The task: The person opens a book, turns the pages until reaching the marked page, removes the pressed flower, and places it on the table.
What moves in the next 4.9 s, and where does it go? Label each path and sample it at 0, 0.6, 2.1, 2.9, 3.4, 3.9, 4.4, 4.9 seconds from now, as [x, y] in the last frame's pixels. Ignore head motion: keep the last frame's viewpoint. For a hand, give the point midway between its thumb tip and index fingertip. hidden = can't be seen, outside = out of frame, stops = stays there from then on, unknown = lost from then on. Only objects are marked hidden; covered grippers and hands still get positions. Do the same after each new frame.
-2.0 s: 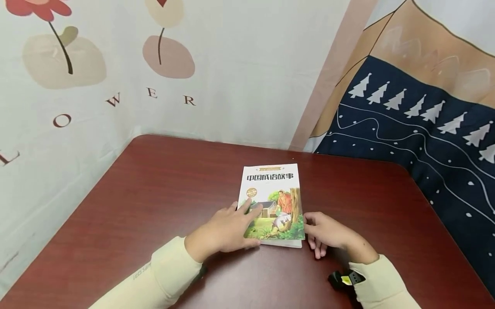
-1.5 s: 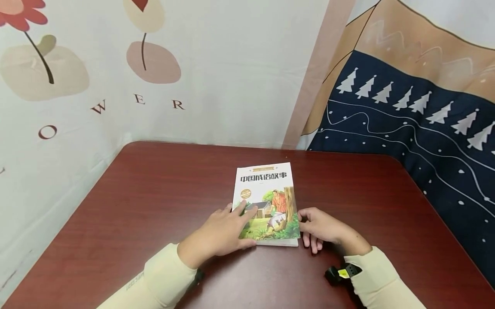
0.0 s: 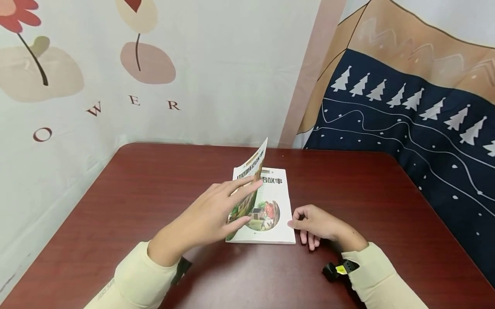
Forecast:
illustrated Chinese storybook: [259, 202] [260, 203] [237, 201] [233, 201] stops
left hand: [249, 203] [233, 202] [177, 209] [181, 225] [210, 225] [243, 228] [257, 229] [257, 230]

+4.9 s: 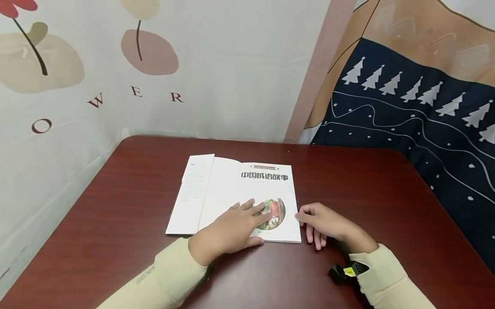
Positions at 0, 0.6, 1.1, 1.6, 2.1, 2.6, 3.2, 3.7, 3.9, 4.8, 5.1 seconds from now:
left hand: [261, 229] [262, 228] [263, 224] [265, 212] [259, 208] [253, 206] [252, 204] [250, 215] [249, 214] stops

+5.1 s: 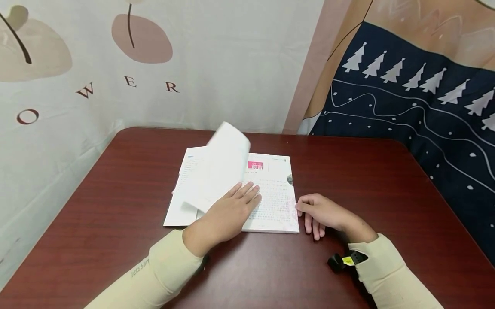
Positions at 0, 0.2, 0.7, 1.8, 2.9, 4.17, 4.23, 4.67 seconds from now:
left hand: [246, 203] [247, 207] [259, 219] [258, 215] [255, 210] [248, 215] [249, 214] [246, 207]

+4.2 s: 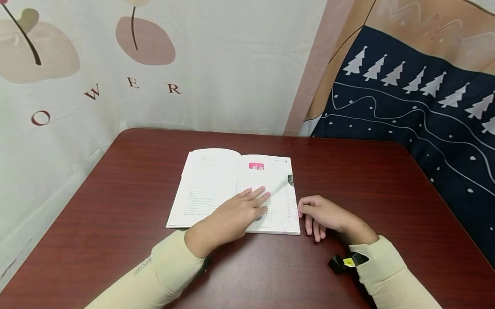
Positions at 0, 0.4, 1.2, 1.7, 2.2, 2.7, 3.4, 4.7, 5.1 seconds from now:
left hand: [249, 214] [247, 208] [238, 201] [236, 200] [247, 206] unknown

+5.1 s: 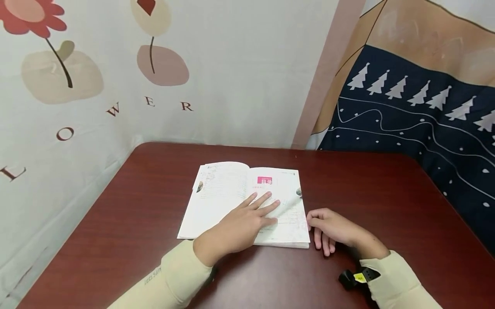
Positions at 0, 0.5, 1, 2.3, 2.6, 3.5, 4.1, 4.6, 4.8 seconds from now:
left hand: [259, 223] [254, 222] [253, 221] [250, 213] [246, 213] [249, 216] [262, 225] unknown

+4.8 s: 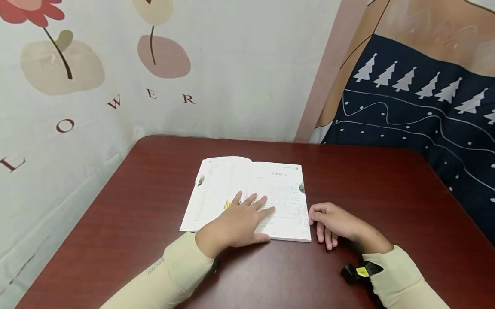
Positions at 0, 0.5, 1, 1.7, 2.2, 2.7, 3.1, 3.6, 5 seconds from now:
left hand: [266, 223] [266, 222] [266, 217] [266, 207] [261, 218] [260, 215] [261, 213] [258, 212] [266, 223]

